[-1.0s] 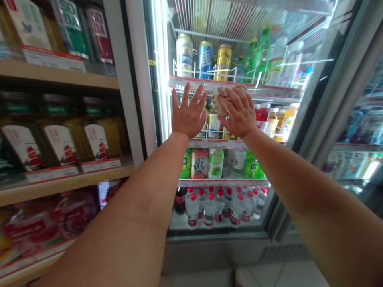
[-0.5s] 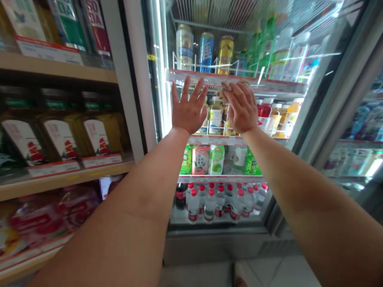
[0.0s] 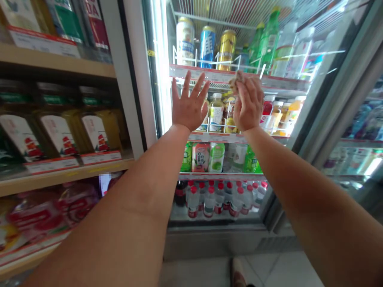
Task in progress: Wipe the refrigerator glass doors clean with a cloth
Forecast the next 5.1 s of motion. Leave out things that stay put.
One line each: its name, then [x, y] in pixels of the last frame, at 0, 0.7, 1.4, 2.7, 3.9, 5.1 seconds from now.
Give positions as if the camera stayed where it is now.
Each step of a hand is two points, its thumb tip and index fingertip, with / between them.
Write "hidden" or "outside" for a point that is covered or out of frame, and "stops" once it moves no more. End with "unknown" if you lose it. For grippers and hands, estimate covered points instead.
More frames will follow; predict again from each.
beige patterned cloth: [242, 86] [246, 87] [233, 100] [248, 97] [235, 105] [230, 112]
right hand: [240, 97]/[234, 82] [238, 103]/[237, 85] [228, 112]/[222, 97] [241, 108]/[238, 92] [227, 118]/[224, 103] [225, 123]/[217, 110]

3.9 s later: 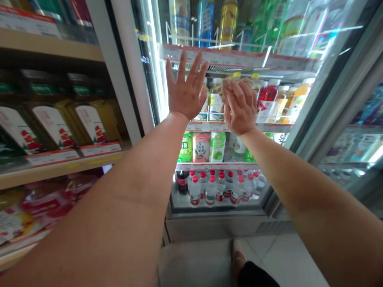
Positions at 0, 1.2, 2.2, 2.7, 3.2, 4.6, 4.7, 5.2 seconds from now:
beige patterned cloth: [236, 89] [231, 98] [253, 38] [265, 46] [243, 60] [230, 81] [241, 70] [234, 79]
right hand: [227, 105]/[223, 88] [225, 111]/[217, 96] [251, 46]/[248, 29] [258, 59]/[257, 41] [236, 75]/[234, 55] [226, 92]/[219, 76] [238, 84]/[232, 66] [229, 93]/[221, 75]

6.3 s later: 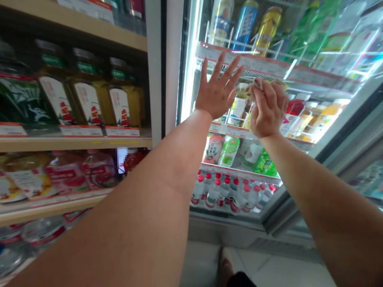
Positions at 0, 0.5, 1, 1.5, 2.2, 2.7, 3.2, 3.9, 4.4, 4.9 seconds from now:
beige patterned cloth: [264, 90] [292, 73] [288, 76] [283, 81] [261, 104] [255, 92] [270, 74] [278, 93] [283, 103] [316, 98]
left hand: [234, 98]/[248, 68] [234, 95]/[247, 67] [231, 95]/[246, 68] [232, 93]/[246, 67] [234, 96]/[245, 67] [233, 92]/[245, 67] [235, 88]/[242, 70] [232, 91]/[243, 69] stops
right hand: [256, 105]/[251, 87] [283, 85]/[288, 64] [279, 88]/[280, 71] [273, 93]/[277, 75] [255, 116]/[245, 102] [252, 101]/[241, 85] [260, 88]/[251, 69] [270, 105]/[262, 87] [278, 114]/[268, 100] [302, 110]/[302, 93]

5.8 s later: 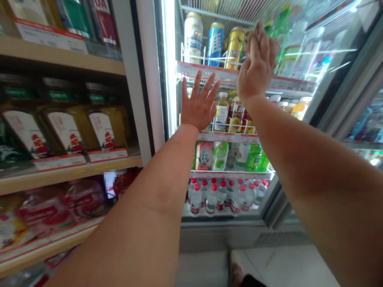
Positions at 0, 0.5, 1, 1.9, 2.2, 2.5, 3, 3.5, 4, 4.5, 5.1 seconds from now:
beige patterned cloth: [257, 43] [238, 89] [227, 91] [227, 80] [219, 100] [219, 89] [215, 97] [204, 87] [193, 71] [199, 109] [184, 80]
left hand: [211, 111]/[221, 83] [214, 104]/[221, 82] [213, 103]/[224, 85] [222, 90]/[236, 79] [223, 111]/[235, 97] [224, 101]/[234, 87] [212, 110]/[224, 98] [202, 106]/[214, 100] [192, 99]/[206, 84] [193, 123]/[206, 116] [181, 106]/[195, 94]
right hand: [248, 64]/[251, 39] [233, 103]/[223, 86] [222, 100]/[230, 69] [235, 114]/[236, 91] [236, 112]/[236, 91] [237, 112]/[235, 93] stops

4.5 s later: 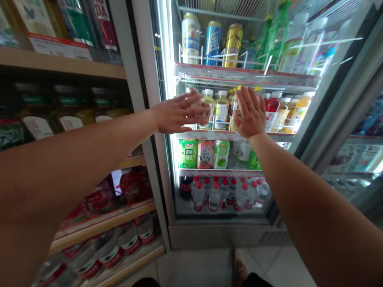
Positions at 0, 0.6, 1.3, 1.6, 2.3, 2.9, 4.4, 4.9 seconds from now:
beige patterned cloth: [197, 108] [181, 80] [174, 77] [184, 98] [202, 72] [209, 89] hidden [271, 62]
left hand: [191, 122]/[205, 115] [180, 106]/[193, 93] [175, 103]/[188, 87] [188, 122]/[198, 109] [212, 97]/[218, 75] [216, 107]/[224, 89] [215, 92]/[223, 68] [214, 93]/[221, 70]

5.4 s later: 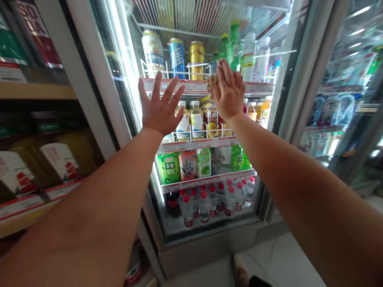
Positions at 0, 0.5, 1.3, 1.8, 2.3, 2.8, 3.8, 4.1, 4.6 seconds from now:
beige patterned cloth: [221, 84] [222, 91] [210, 131] [206, 140] [210, 138] [225, 126] [249, 135] [259, 129] [265, 131]
left hand: [183, 108]/[185, 86] [174, 142]/[173, 123] stops
right hand: [217, 83]/[217, 66] [215, 95]/[218, 75] [206, 134]/[201, 119] [201, 142]/[192, 131] [205, 145]/[196, 135] [221, 138]/[213, 125] [246, 140]/[248, 124] [255, 137]/[259, 122] [259, 139]/[268, 126]

